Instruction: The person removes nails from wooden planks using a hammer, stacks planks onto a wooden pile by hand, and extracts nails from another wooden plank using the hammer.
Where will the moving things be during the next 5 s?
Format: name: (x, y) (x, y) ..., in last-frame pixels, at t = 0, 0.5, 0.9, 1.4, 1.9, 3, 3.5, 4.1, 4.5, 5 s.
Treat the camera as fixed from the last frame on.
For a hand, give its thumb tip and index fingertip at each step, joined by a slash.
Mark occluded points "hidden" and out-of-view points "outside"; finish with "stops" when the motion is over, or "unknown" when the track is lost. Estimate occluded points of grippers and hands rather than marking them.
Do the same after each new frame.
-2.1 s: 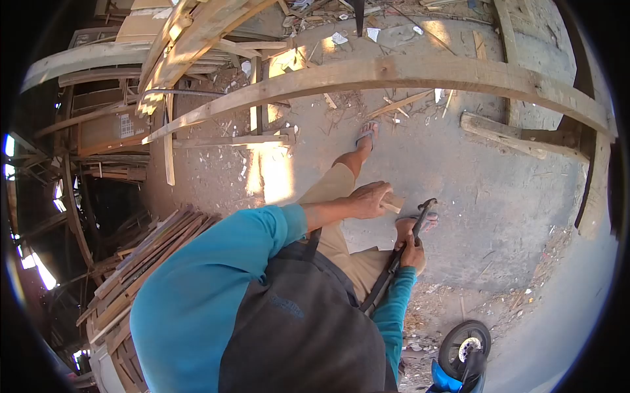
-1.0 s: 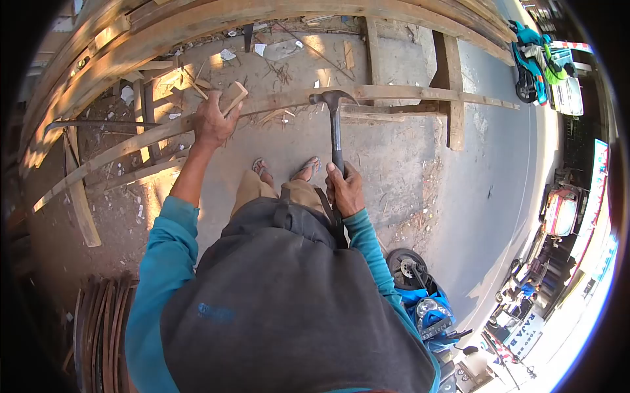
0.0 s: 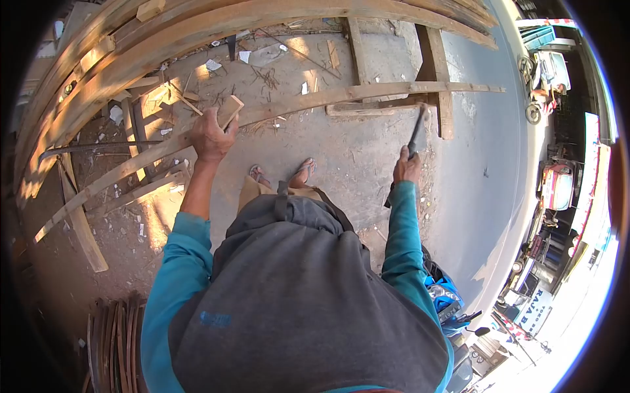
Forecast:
claw hammer: (414, 140) (335, 140) (431, 151) (346, 138) (364, 145) (519, 181) (351, 141) (307, 148) (371, 113) (222, 171)
small wooden block: (228, 111) (229, 110) (229, 109) (229, 108) (229, 106) (228, 106) (226, 106) (218, 220) (229, 241) (197, 245)
left hand: (235, 116)/(218, 110) (236, 115)/(218, 108) (236, 114)/(219, 108) (237, 114)/(220, 107) (236, 111)/(218, 106) (232, 116)/(216, 110) (229, 116)/(213, 109) (227, 219)/(218, 221) (238, 244)/(229, 248) (204, 247)/(200, 249)
right hand: (404, 148)/(406, 158) (349, 165)/(361, 154) (430, 142)/(422, 148) (348, 153)/(339, 165) (371, 146)/(355, 159) (494, 151)/(476, 144) (338, 146)/(345, 155) (307, 160)/(319, 158) (357, 130)/(353, 138) (219, 187)/(229, 187)

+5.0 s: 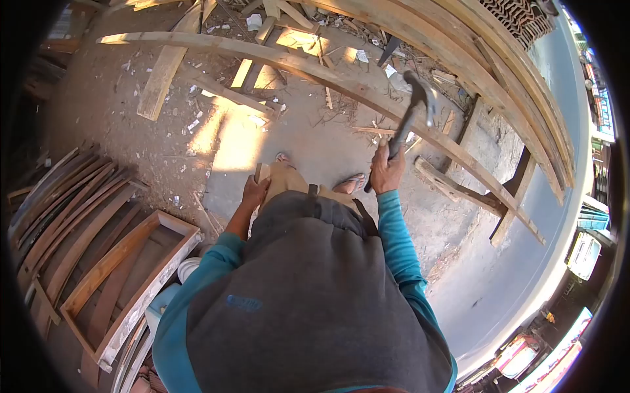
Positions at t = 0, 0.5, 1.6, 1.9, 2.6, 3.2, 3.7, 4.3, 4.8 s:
claw hammer: (400, 136) (345, 77) (323, 122) (216, 76) (189, 61) (254, 78) (246, 85) (244, 113) (238, 127)
small wooden block: (262, 173) (203, 166) (146, 79) (141, 50) (160, 29) (162, 26) (163, 26) (149, 79) (148, 79)
long narrow wooden plank: (374, 99) (374, 99) (374, 99) (374, 99) (374, 99) (374, 99) (374, 99) (374, 99) (255, 56)
left hand: (269, 180)/(259, 179) (210, 168)/(207, 172) (152, 80)/(143, 79) (147, 53)/(141, 53) (162, 33)/(157, 27) (164, 28)/(158, 24) (165, 30)/(158, 26) (155, 84)/(152, 63) (193, 53)/(197, 38)
right hand: (391, 144)/(388, 151) (319, 89)/(325, 99) (316, 114)/(310, 124) (204, 83)/(209, 96) (175, 78)/(192, 80) (238, 86)/(247, 96) (233, 91)/(243, 102) (225, 121)/(229, 132) (219, 134)/(221, 146)

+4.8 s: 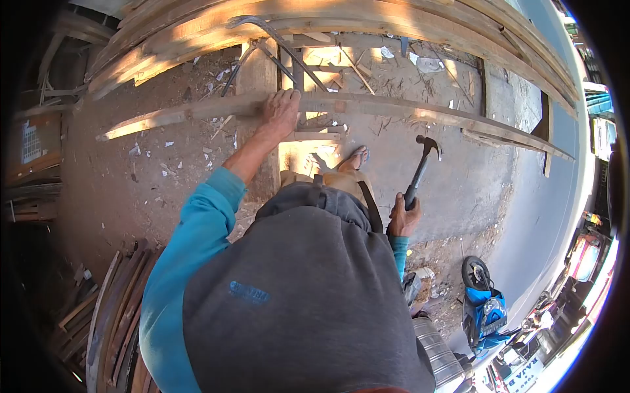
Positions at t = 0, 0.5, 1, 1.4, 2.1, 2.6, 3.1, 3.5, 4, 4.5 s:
claw hammer: (415, 180) (424, 197) (426, 186) (462, 174) (402, 136) (353, 116) (361, 120) (392, 128) (390, 122) (338, 109)
long narrow wooden plank: (396, 107) (417, 120) (431, 123) (467, 132) (397, 116) (389, 114) (388, 110) (395, 107) (394, 112) (392, 111)
left hand: (300, 114)/(297, 95) (304, 125)/(298, 98) (311, 126)/(304, 102) (306, 129)/(302, 102) (305, 126)/(293, 99) (303, 129)/(293, 99) (296, 128)/(293, 100) (289, 119)/(292, 99) stops
right hand: (400, 192)/(402, 201) (414, 199)/(411, 206) (419, 185)/(415, 191) (450, 178)/(447, 185) (389, 161)/(398, 156) (346, 133)/(360, 135) (355, 136)/(366, 141) (382, 143)/(387, 156) (377, 142)/(383, 153) (336, 129)/(348, 129)

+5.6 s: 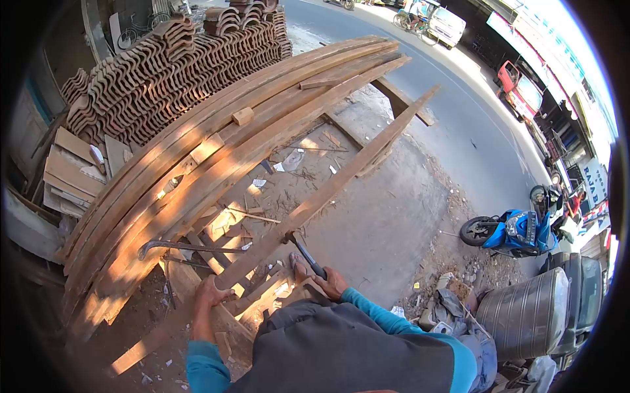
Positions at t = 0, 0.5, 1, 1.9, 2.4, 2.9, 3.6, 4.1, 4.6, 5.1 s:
claw hammer: (310, 260) (316, 266) (311, 274) (296, 285) (248, 302) (241, 305) (248, 298) (239, 307) (236, 348) (205, 359)
long narrow wooden plank: (320, 196) (322, 202) (300, 232) (279, 248) (268, 259) stops
left hand: (235, 294)/(217, 281) (237, 298)/(217, 286) (236, 301)/(224, 294) (223, 307)/(212, 295) stops
right hand: (311, 277)/(320, 276) (318, 283)/(326, 283) (312, 288)/(321, 284) (304, 296)/(314, 291) (260, 308)/(265, 297) (256, 313)/(263, 299) (264, 307)/(269, 295) (250, 308)/(254, 295) (224, 337)/(211, 315) (208, 356)/(197, 328)

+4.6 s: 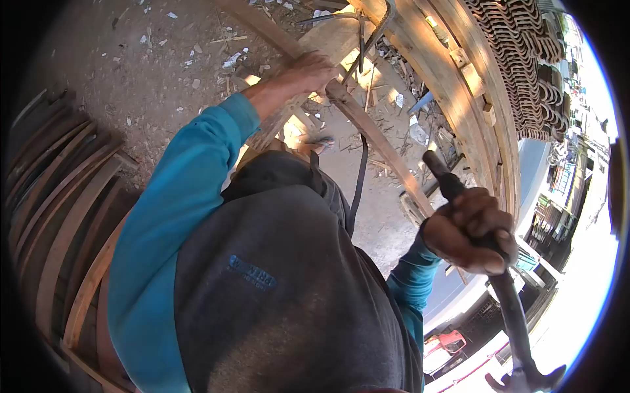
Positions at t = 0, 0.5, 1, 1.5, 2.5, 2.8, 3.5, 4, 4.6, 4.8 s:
claw hammer: (500, 280) (523, 278) (487, 171) (360, 161) (388, 209) (384, 205) (440, 191) (409, 142) (376, 145) (389, 172)
long narrow wooden plank: (389, 153) (389, 154) (388, 151) (393, 157) (399, 146) (411, 147) (402, 141) (398, 140) (400, 141) (405, 151)
left hand: (321, 93)/(328, 78) (320, 94)/(329, 79) (320, 95)/(329, 80) (321, 95)/(331, 78) (359, 107)/(376, 99) (375, 108)/(377, 95) (318, 66)/(333, 52) (317, 68)/(331, 52) (318, 67)/(334, 51) (326, 75)/(333, 56)
right hand: (479, 236)/(480, 201) (511, 265)/(506, 219) (440, 162)/(432, 159) (352, 174)/(356, 181) (377, 209)/(369, 216) (372, 207)/(365, 215) (426, 191)/(416, 193) (396, 153)/(394, 155) (365, 157)/(365, 166) (377, 178)/(374, 189)

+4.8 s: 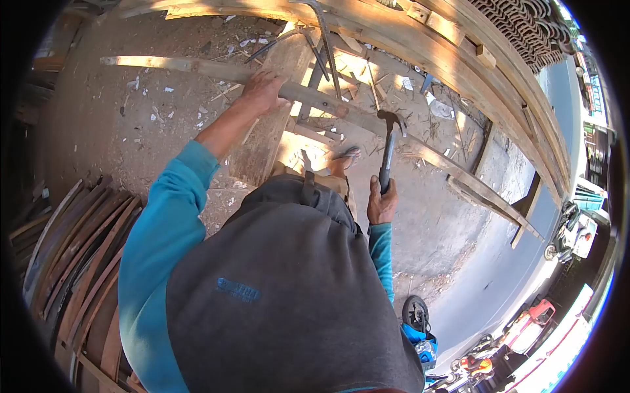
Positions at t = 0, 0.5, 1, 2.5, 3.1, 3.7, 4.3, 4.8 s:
claw hammer: (386, 165) (393, 208) (390, 191) (429, 216) (421, 229) (364, 147) (359, 123) (353, 143)
long narrow wooden plank: (399, 137) (424, 163) (395, 151) (377, 135) (373, 135) (377, 137) (380, 135) (383, 136)
left hand: (287, 98)/(285, 78) (315, 121)/(310, 100) (311, 129)/(308, 102) (299, 107)/(301, 89) (300, 106)/(300, 90) (273, 106)/(257, 78) (288, 99)/(286, 76) (289, 97)/(289, 76)
right hand: (372, 176)/(378, 188) (380, 214)/(378, 223) (375, 202)/(377, 211) (369, 179)/(378, 164) (364, 187)/(374, 164) (352, 168)/(364, 175) (350, 144)/(366, 146) (346, 155)/(360, 162)

